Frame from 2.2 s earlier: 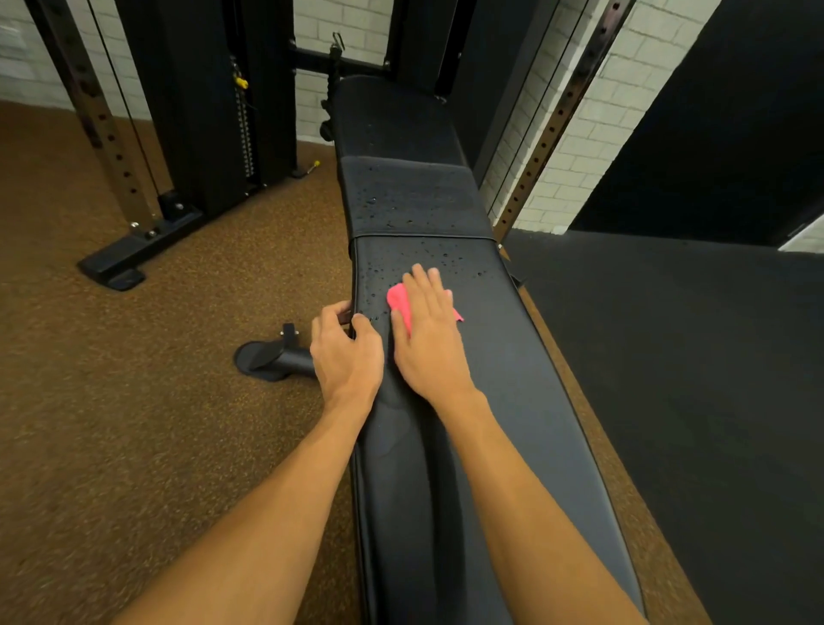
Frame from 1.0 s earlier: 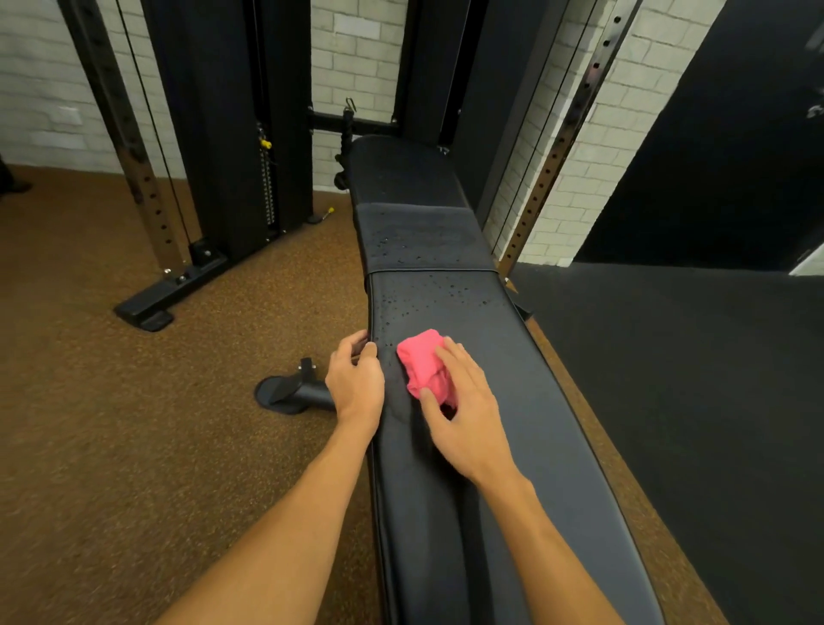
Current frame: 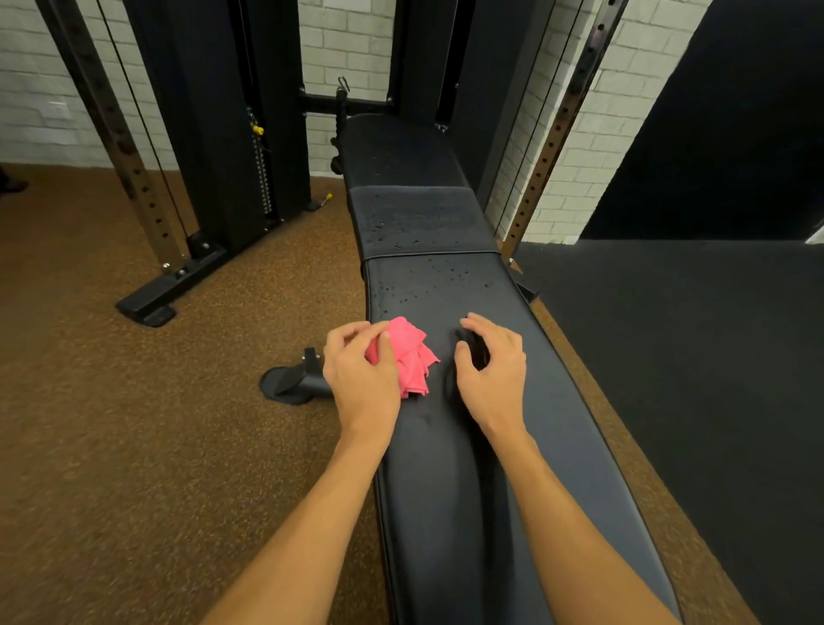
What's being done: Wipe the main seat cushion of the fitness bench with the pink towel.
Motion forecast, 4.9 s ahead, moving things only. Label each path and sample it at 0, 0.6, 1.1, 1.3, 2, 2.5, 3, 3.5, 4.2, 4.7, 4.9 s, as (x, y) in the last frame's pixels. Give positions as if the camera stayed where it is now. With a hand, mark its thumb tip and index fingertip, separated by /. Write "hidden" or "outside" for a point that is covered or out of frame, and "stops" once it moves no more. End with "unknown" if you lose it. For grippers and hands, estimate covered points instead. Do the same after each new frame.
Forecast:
pink towel: (406, 356) (386, 326) (375, 325) (373, 345) (372, 320) (373, 302) (376, 288) (377, 312) (389, 269) (412, 274) (405, 295)
left hand: (382, 338)/(384, 326) (390, 325)/(363, 311) (368, 317)/(358, 328) (370, 337)/(361, 346) (365, 311)/(366, 325) (366, 293)/(367, 309) (369, 281)/(364, 295) (378, 312)/(358, 303) (398, 286)/(368, 263) (414, 284)/(404, 256) (404, 303)/(395, 275)
right hand: (465, 348)/(463, 325) (462, 342)/(461, 327) (460, 343)/(460, 328) (460, 346)/(460, 330) (443, 322)/(446, 298) (444, 323)/(445, 298) (446, 323)/(447, 296) (444, 324)/(445, 297) (447, 323)/(447, 298) (459, 321)/(461, 292) (465, 323)/(466, 296)

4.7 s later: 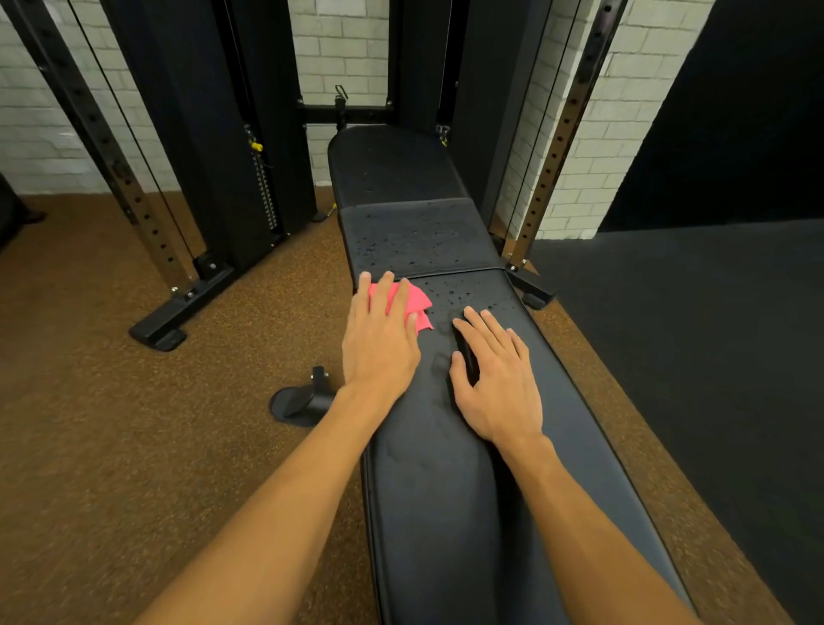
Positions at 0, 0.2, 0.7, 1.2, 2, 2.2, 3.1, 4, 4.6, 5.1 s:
pink towel: (406, 302) (399, 325) (394, 300) (414, 302) (417, 339) (480, 333) (473, 317) (466, 282) (500, 275) (504, 279)
left hand: (408, 313)/(397, 281) (397, 335)/(387, 303) (391, 309)/(381, 276) (414, 308)/(407, 275) (362, 285)/(345, 276) (375, 285)/(344, 280) (373, 286)/(349, 276) stops
right hand: (458, 352)/(460, 317) (465, 353)/(466, 321) (469, 354)/(467, 323) (472, 355)/(469, 325) (410, 340)/(436, 306) (479, 331)/(502, 304) (472, 316)/(488, 287) (465, 279)/(480, 258) (499, 270)/(502, 286) (501, 258)/(504, 281)

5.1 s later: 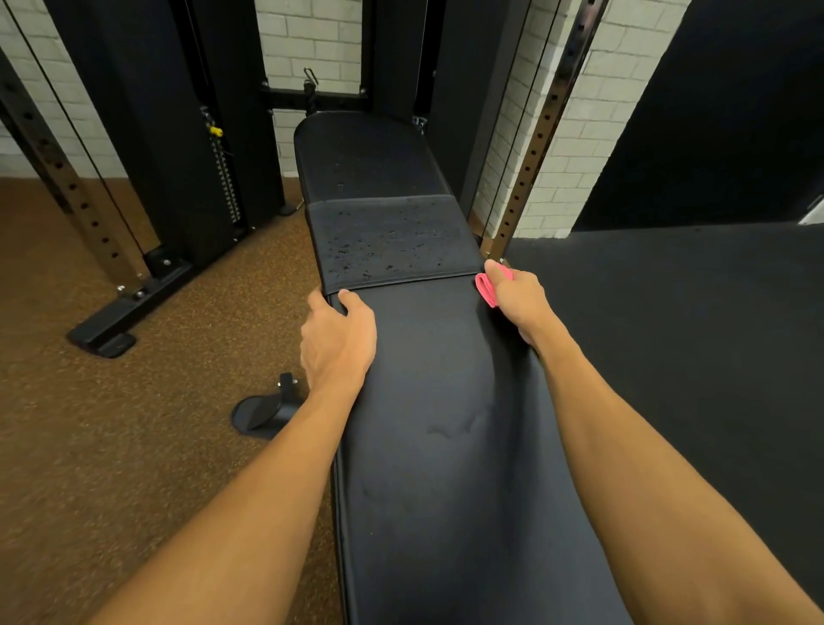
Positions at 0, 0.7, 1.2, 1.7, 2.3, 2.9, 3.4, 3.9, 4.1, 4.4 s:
pink towel: (491, 285) (466, 260) (456, 265) (451, 252) (416, 247) (388, 270) (403, 273) (429, 266) (425, 264) (422, 262)
left hand: (340, 291)/(316, 288) (336, 284)/(317, 290) (335, 285)/(316, 290) (331, 282)/(317, 286) stops
right hand: (488, 263)/(490, 287) (462, 257)/(467, 257) (451, 261)/(458, 239) (449, 249)/(460, 230) (411, 243)/(420, 221) (382, 267)/(383, 236) (397, 267)/(401, 239) (426, 256)/(436, 235) (422, 253)/(432, 231) (422, 255)/(428, 234)

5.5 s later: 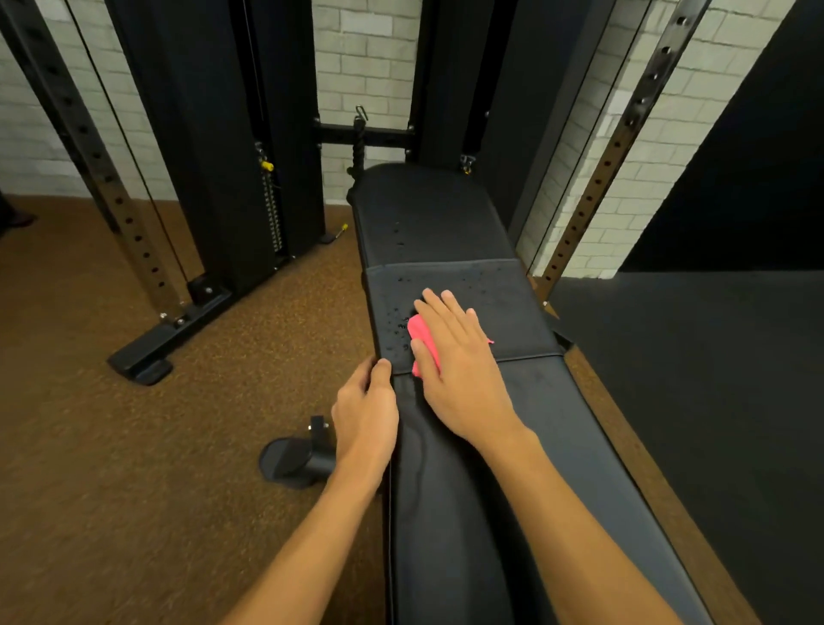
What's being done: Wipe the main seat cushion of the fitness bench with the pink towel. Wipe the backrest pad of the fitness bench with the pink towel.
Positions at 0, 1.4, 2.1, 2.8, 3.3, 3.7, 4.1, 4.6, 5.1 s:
pink towel: (424, 340) (402, 337) (390, 349) (382, 350) (377, 319) (378, 330) (380, 334) (374, 296) (371, 293)
left hand: (378, 360)/(379, 351) (370, 362)/(377, 345) (363, 337)/(354, 310) (370, 334)/(365, 339) (377, 316)/(365, 323) (374, 322)/(366, 331) (361, 336)/(357, 313) (355, 285)/(352, 293) (351, 280)/(360, 286)
right hand: (421, 339)/(421, 301) (399, 332)/(414, 285) (451, 356)/(439, 330) (464, 334)/(460, 317) (463, 334)/(460, 318) (465, 335)/(462, 318) (465, 334)/(461, 318) (470, 301)/(476, 284) (488, 286)/(509, 254)

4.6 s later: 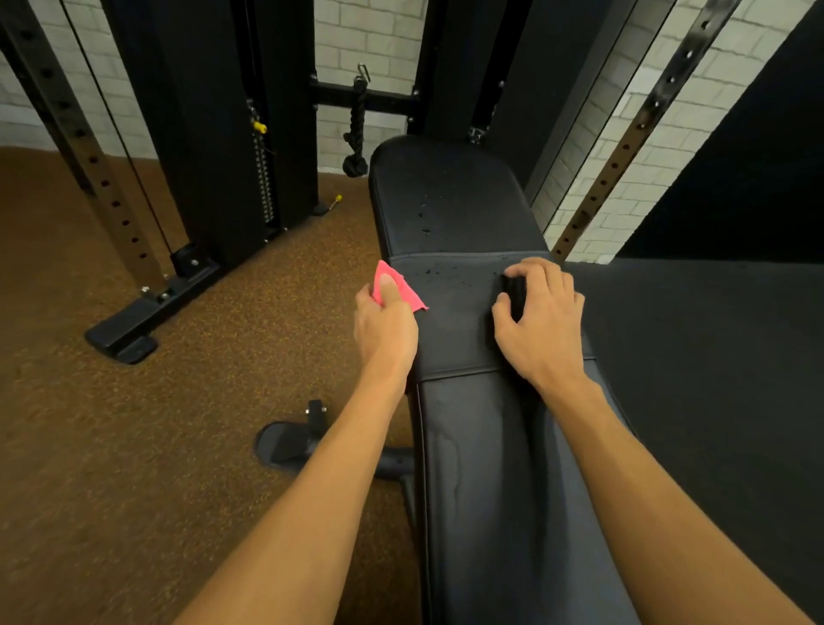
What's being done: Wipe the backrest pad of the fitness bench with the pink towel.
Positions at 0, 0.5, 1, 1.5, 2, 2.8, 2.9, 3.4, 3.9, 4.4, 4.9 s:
pink towel: (397, 287) (393, 283) (399, 314) (401, 308) (400, 318) (424, 288) (428, 302) (432, 299) (466, 282) (444, 279) (522, 302)
left hand: (379, 276)/(370, 282) (372, 268)/(378, 273) (386, 294)/(378, 302) (381, 292)/(372, 299) (384, 301)/(384, 312) (441, 296)/(402, 266) (444, 309)/(410, 276) (448, 307)/(425, 272) (477, 300)/(456, 246) (376, 278)/(375, 266) (389, 247)/(376, 257)
right hand: (503, 297)/(509, 278) (522, 281)/(544, 246) (526, 285)/(545, 251) (525, 290)/(543, 254) (524, 292)/(543, 254) (527, 293)/(545, 254) (526, 292)/(544, 254) (527, 292)/(544, 255) (529, 288)/(543, 253) (438, 262)/(480, 245) (508, 293)/(550, 268)

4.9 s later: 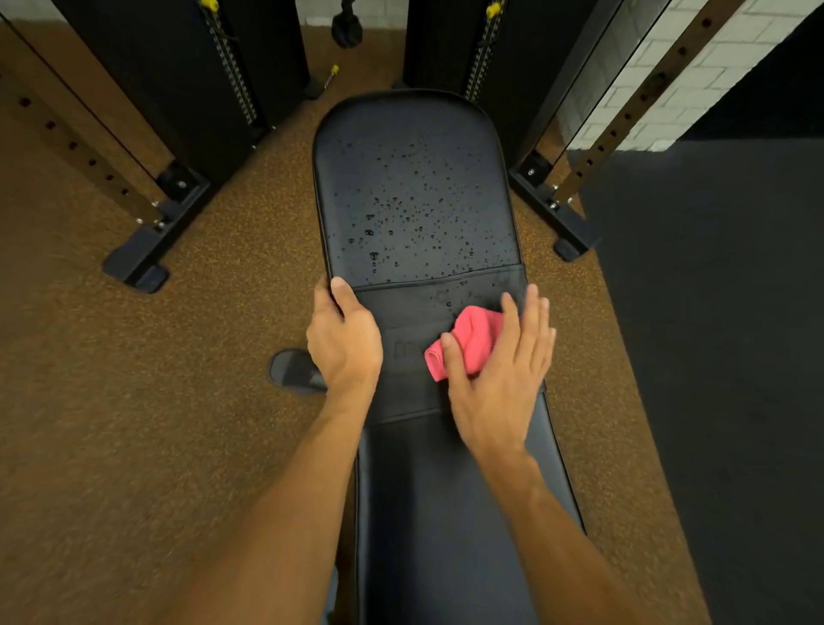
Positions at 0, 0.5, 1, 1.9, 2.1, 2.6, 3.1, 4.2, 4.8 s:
pink towel: (470, 340) (422, 328) (471, 314) (506, 324) (506, 288) (506, 290) (454, 307) (531, 313) (515, 259)
left hand: (329, 283)/(324, 275) (329, 279)/(338, 279) (330, 275)/(347, 289) (330, 274)/(338, 283) stops
right hand: (456, 331)/(510, 298) (418, 320)/(432, 278) (471, 305)/(500, 266) (503, 311)/(536, 290) (499, 276)/(529, 253) (499, 282)/(531, 259) (436, 304)/(462, 262) (532, 274)/(510, 297) (524, 216)/(512, 250)

